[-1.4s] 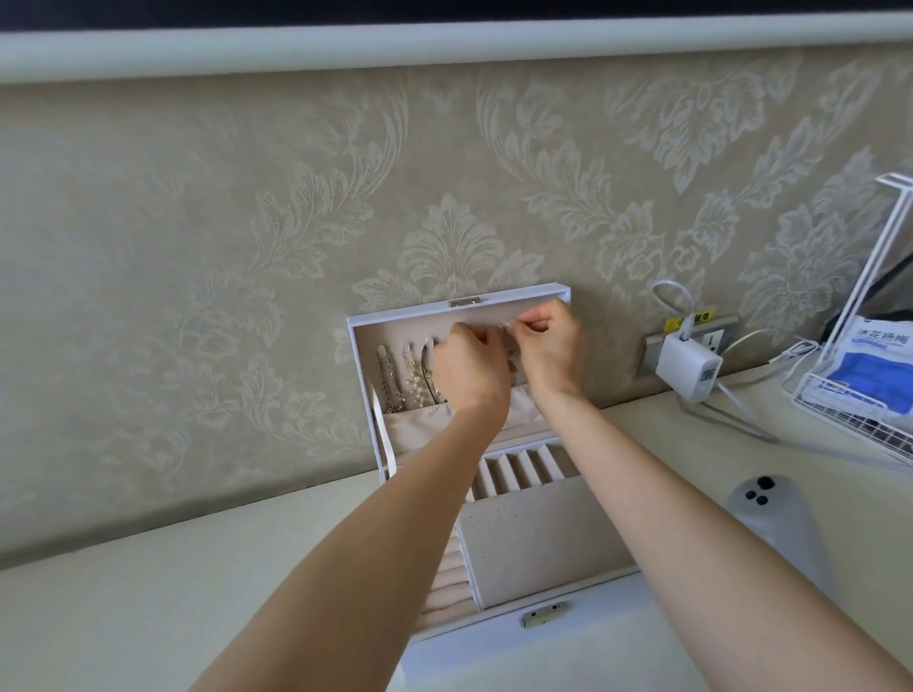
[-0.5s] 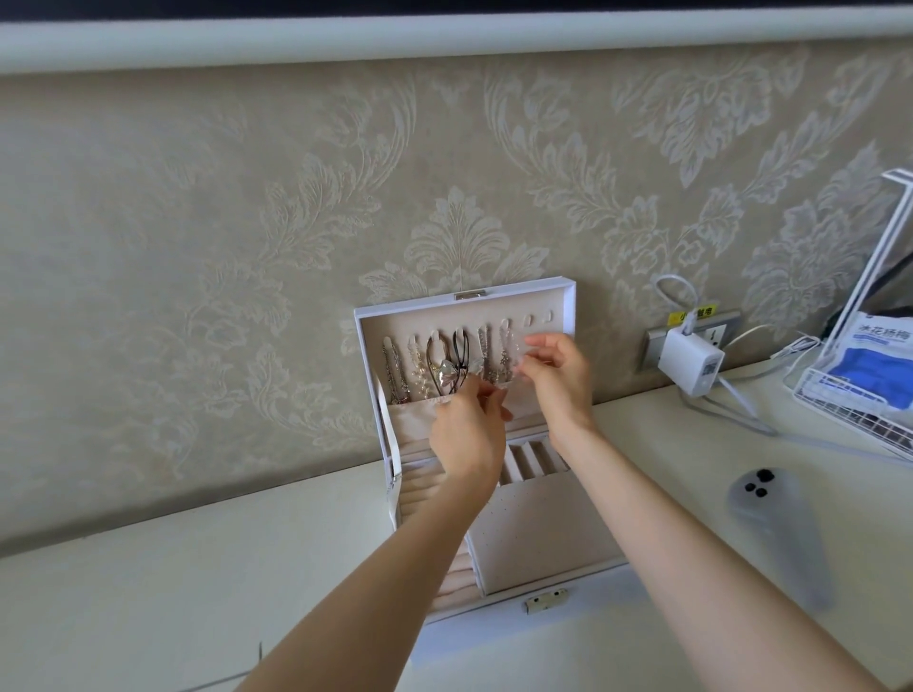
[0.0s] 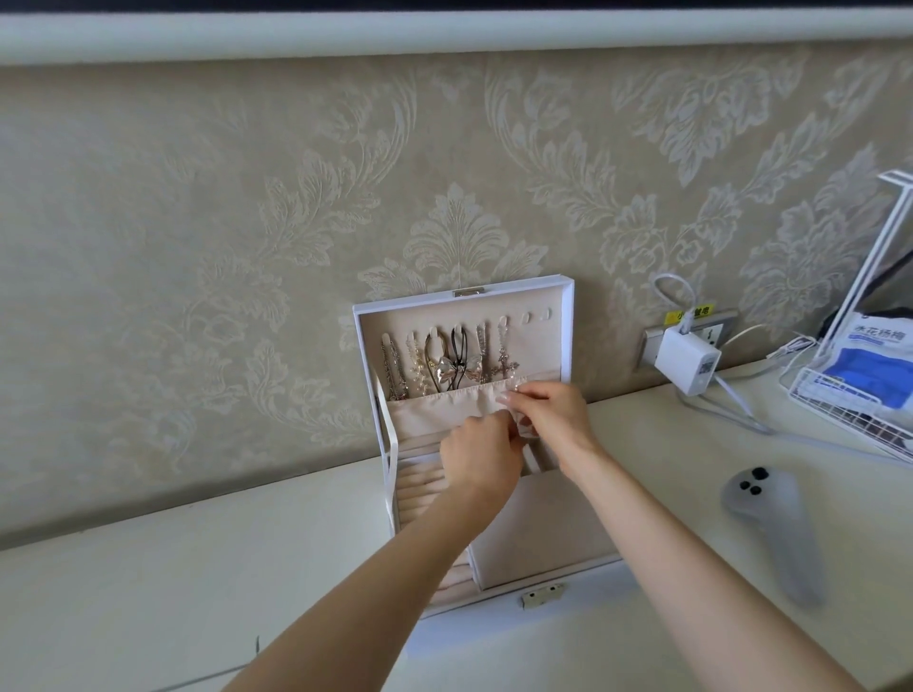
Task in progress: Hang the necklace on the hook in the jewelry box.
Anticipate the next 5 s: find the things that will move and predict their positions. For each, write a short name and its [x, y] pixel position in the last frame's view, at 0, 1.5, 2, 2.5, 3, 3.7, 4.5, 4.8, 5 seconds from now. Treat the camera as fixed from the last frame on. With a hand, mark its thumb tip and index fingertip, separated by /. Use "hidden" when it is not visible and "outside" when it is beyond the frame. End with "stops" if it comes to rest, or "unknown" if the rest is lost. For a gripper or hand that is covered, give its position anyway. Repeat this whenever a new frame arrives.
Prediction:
thin necklace with bow pendant: [233, 668] [233, 668] [233, 668] [233, 668] [233, 668] [233, 668] [233, 668] [240, 648] outside
left hand: [512, 428]/[509, 428] [486, 392]/[487, 388] [486, 391]/[485, 389] [475, 396]/[478, 396] [467, 407]/[476, 397] [396, 452]/[404, 445] [277, 625]/[275, 613] [303, 617]/[300, 598] [317, 571]/[310, 580]
right hand: [498, 397]/[502, 405] [518, 429]/[511, 423] [505, 428]/[500, 419] [516, 372]/[515, 367] [512, 383]/[517, 377] [412, 432]/[401, 427] [311, 645]/[324, 618] [307, 599]/[304, 598] [322, 561]/[320, 558]

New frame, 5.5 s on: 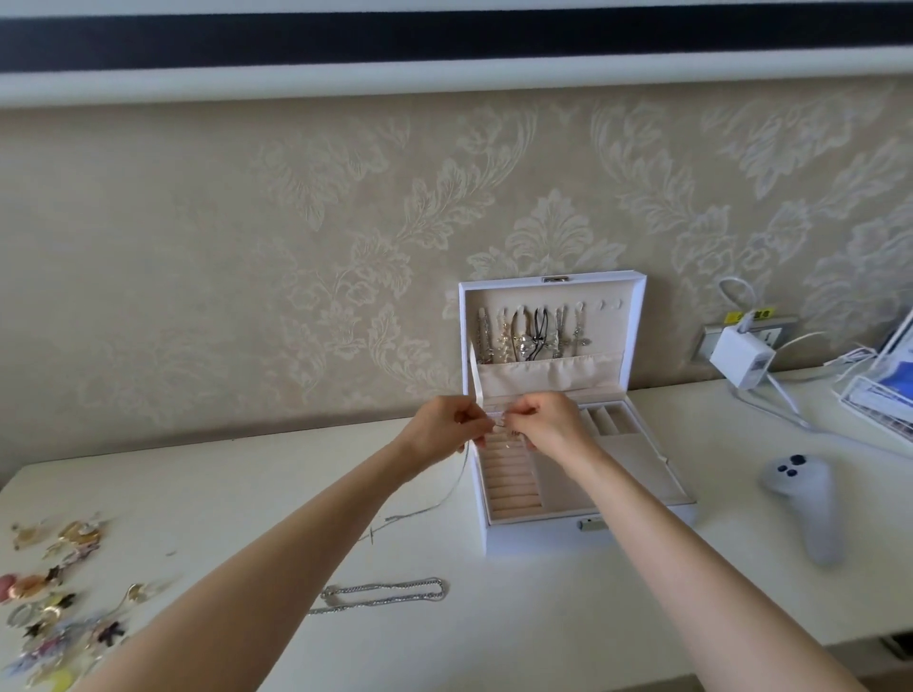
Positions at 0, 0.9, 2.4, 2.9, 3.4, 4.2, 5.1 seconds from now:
thin necklace with bow pendant: [449, 489] [617, 357] [603, 317] [601, 327] [601, 341] [600, 341] [603, 348]
left hand: [491, 422]/[485, 432] [620, 313]/[617, 326] [586, 328]/[597, 331] [587, 335]/[600, 343] [596, 377]/[601, 379] [599, 402]/[604, 404] [570, 350]/[577, 355]
right hand: [506, 422]/[501, 425] [609, 402]/[609, 403] [610, 303]/[609, 298] [607, 296]/[618, 294] [595, 355]/[595, 349] [592, 344]/[605, 358] [592, 386]/[576, 382]

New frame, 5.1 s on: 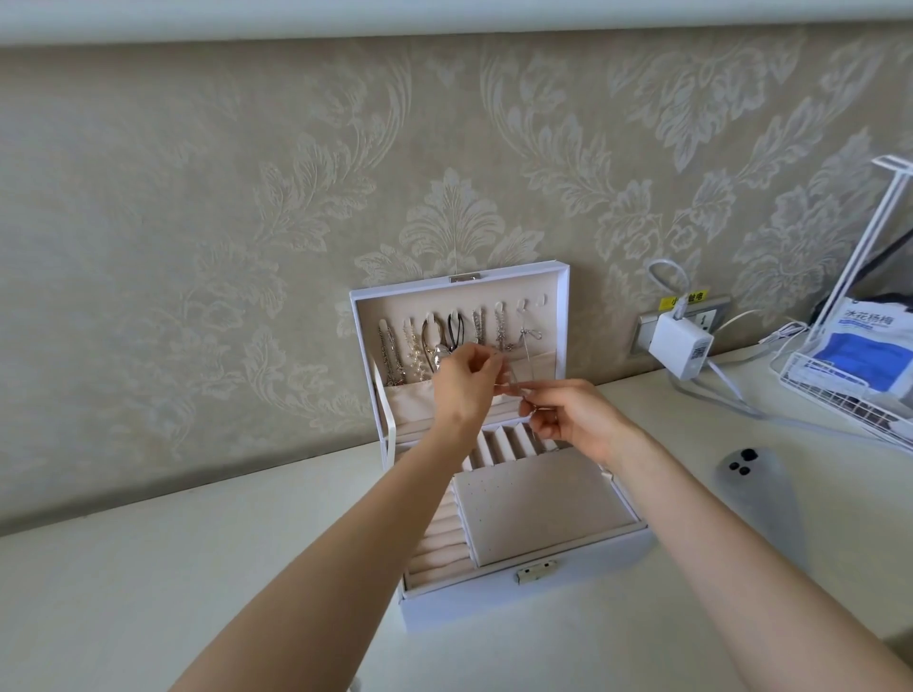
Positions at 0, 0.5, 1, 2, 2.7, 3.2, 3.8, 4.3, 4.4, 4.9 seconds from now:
white jewelry box: [492, 442] [492, 442] [492, 442] [492, 442] [492, 442] [492, 442] [486, 438] [388, 453] [362, 456] [236, 484]
thin necklace with bow pendant: [528, 354] [529, 351] [522, 355] [522, 347] [528, 338] [50, 428] stops
left hand: [494, 359]/[501, 364] [487, 358]/[492, 366] [496, 368]/[500, 359] [494, 400]/[501, 372] [491, 400]/[507, 376] [454, 414]/[424, 443] [391, 494]/[391, 518] [267, 526]/[285, 533] [243, 524]/[261, 519] [103, 564]/[126, 545]
right hand: [523, 398]/[505, 395] [535, 400]/[517, 397] [540, 388]/[538, 376] [523, 337]/[519, 332] [533, 363]/[523, 354] [571, 392]/[566, 380] [592, 432]/[596, 448] [509, 446]/[511, 456] [489, 448]/[488, 459] [386, 472]/[382, 481]

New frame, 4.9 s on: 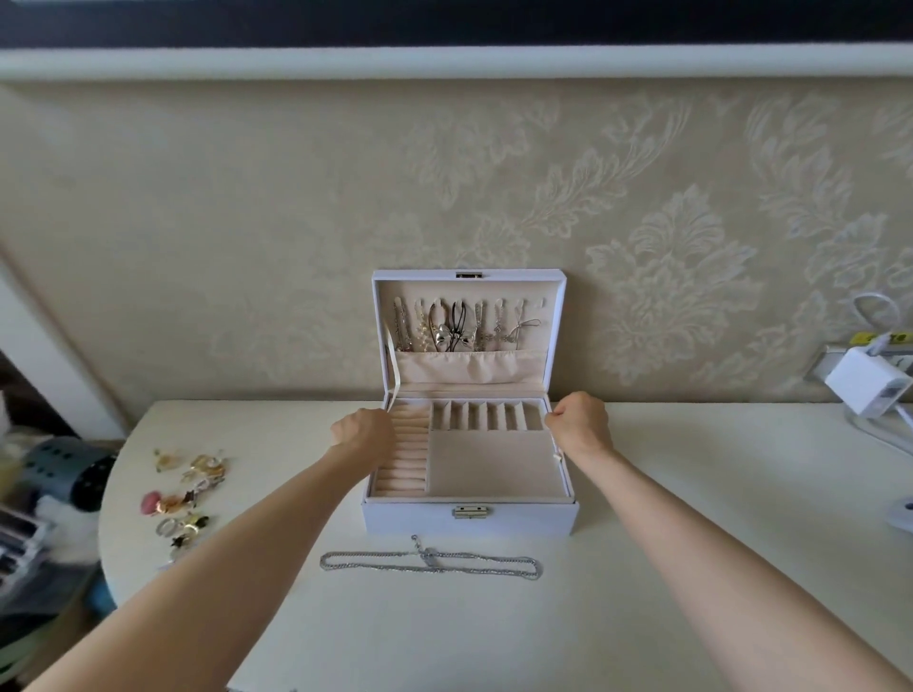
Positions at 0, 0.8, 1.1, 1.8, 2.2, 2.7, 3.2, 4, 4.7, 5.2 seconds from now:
white jewelry box: [469, 401] [426, 402] stops
thick silver chain necklace: [431, 564] [431, 564] [431, 564] [458, 556] [438, 549] [431, 540] [439, 436] [459, 444] [492, 409] [494, 409]
left hand: [368, 432]/[373, 426] [391, 459]/[382, 457] [414, 549]/[407, 515] [428, 543]/[420, 517] [431, 481]/[430, 477] [415, 433]/[411, 434] [402, 432]/[400, 428] [459, 330]/[465, 344] [477, 304]/[476, 318] [476, 299]/[481, 320]
right hand: [563, 425]/[569, 428] [460, 424]/[461, 424] [419, 537]/[418, 533] [448, 537]/[443, 539] [441, 478]/[441, 474] [427, 433]/[428, 454] [430, 333]/[426, 356] [483, 352]/[478, 345] [503, 295]/[509, 309] [501, 293]/[512, 306]

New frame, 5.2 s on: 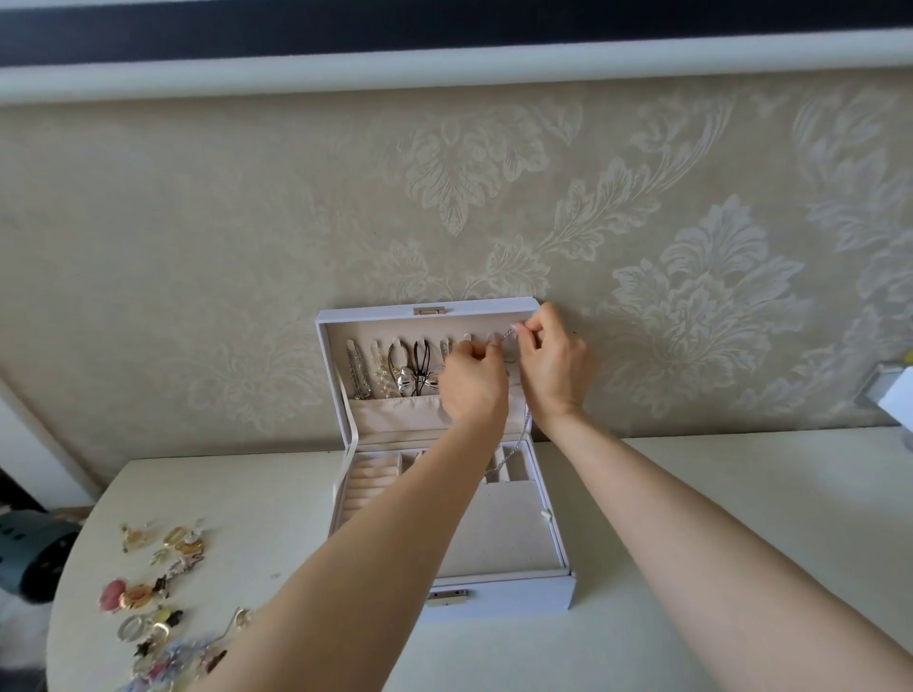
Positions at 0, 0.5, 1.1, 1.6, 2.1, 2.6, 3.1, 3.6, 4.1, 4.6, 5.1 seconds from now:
thick silver chain necklace: [511, 449] [515, 437] [520, 420] [514, 392] [519, 402] [520, 405] [506, 392] [507, 381] [508, 358] [512, 359] [518, 382]
left hand: [490, 332]/[497, 356] [484, 324]/[485, 348] [487, 348]/[487, 374] [499, 418]/[513, 427] [480, 452]/[479, 453] [453, 429]/[458, 432] [481, 399]/[496, 387] [463, 420]/[467, 389] [465, 427]/[476, 399] [463, 425]/[476, 393] [348, 486]/[339, 450]
right hand: [517, 324]/[531, 338] [521, 319]/[536, 336] [530, 334]/[530, 349] [514, 396]/[511, 395] [500, 425]/[511, 449] [512, 439]/[525, 435] [485, 438]/[478, 417] [501, 398]/[497, 400] [496, 380]/[488, 375] [516, 399]/[491, 388] [534, 456]/[555, 449]

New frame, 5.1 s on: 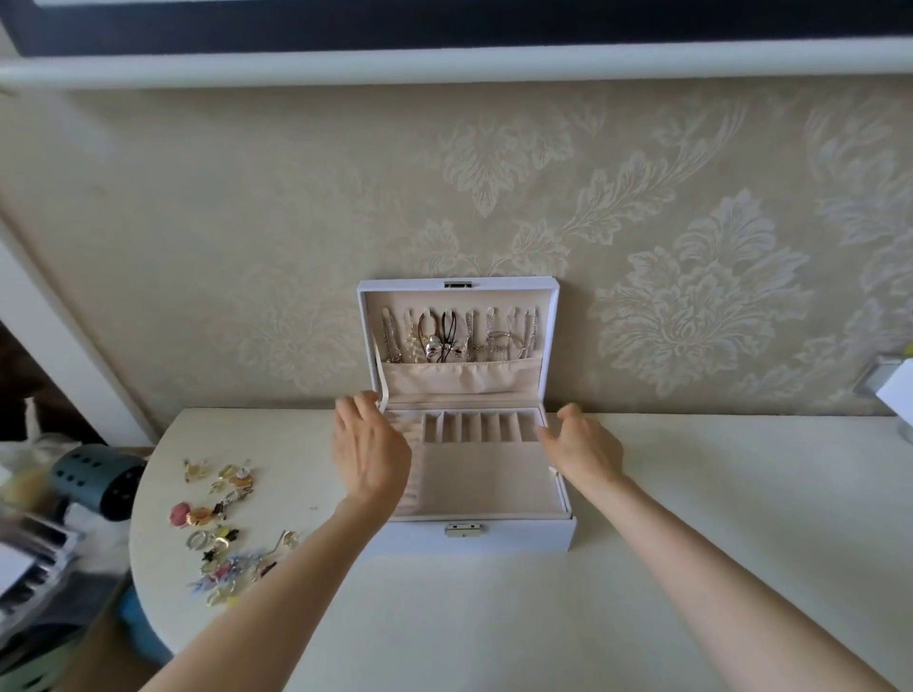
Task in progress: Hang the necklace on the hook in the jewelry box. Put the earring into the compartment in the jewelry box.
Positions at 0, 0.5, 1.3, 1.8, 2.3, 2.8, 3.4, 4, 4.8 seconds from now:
white jewelry box: [462, 414] [467, 424] [462, 451] stops
pile of colorful earrings: [222, 535] [222, 535] [222, 535] [222, 535] [242, 559] [253, 579] [298, 608] [307, 592] [303, 599]
left hand: [379, 437]/[372, 405] [361, 462]/[360, 464] [378, 498]/[368, 473] [235, 479]/[207, 454] [263, 463]/[252, 444] [301, 505]/[310, 497] [341, 509]/[345, 507] [281, 482]/[244, 455] [287, 510]/[308, 494]
right hand: [545, 421]/[565, 418] [561, 438]/[568, 451] [493, 470]/[481, 460] [319, 530]/[322, 499] [304, 597]/[323, 555] [327, 593]/[360, 554] [369, 552]/[378, 521] [345, 516]/[339, 492] [342, 529]/[331, 527]

